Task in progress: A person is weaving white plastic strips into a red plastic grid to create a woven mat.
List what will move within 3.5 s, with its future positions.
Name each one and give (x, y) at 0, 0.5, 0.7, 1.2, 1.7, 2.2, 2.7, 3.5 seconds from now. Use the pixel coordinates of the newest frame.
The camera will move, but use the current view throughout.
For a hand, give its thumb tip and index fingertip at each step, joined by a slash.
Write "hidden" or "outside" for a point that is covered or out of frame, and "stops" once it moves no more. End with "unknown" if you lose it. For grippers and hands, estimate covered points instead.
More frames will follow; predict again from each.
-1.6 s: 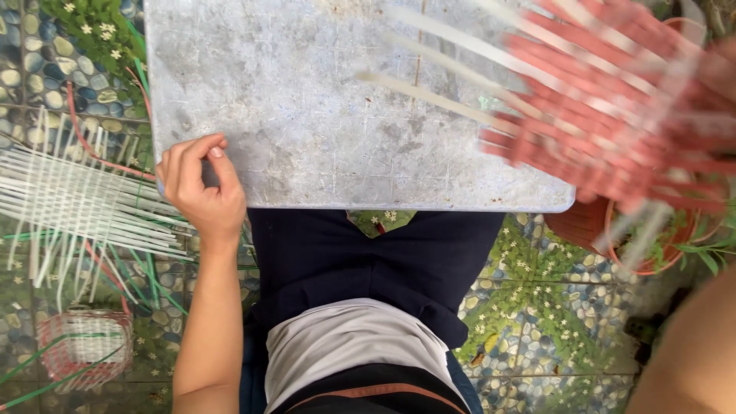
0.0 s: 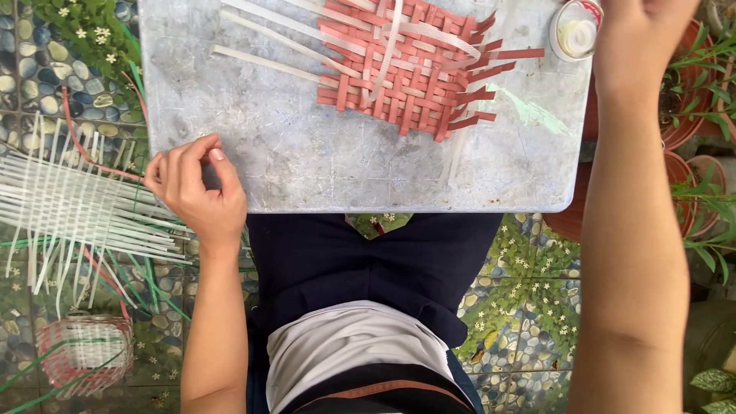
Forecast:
left hand: (213, 149)/(219, 139) (212, 144)/(221, 138) (225, 159)/(239, 159) (547, 331)/(579, 318) (539, 303)/(573, 308) (537, 331)/(564, 301) (558, 318)/(563, 297) (567, 263)/(586, 237)
right hand: outside/(595, 7) (585, 84)/(560, 121) (576, 84)/(553, 119) (595, 98)/(589, 95) (600, 104)/(593, 101) (604, 104)/(587, 106) (599, 101)/(584, 102) (649, 157)/(641, 155)

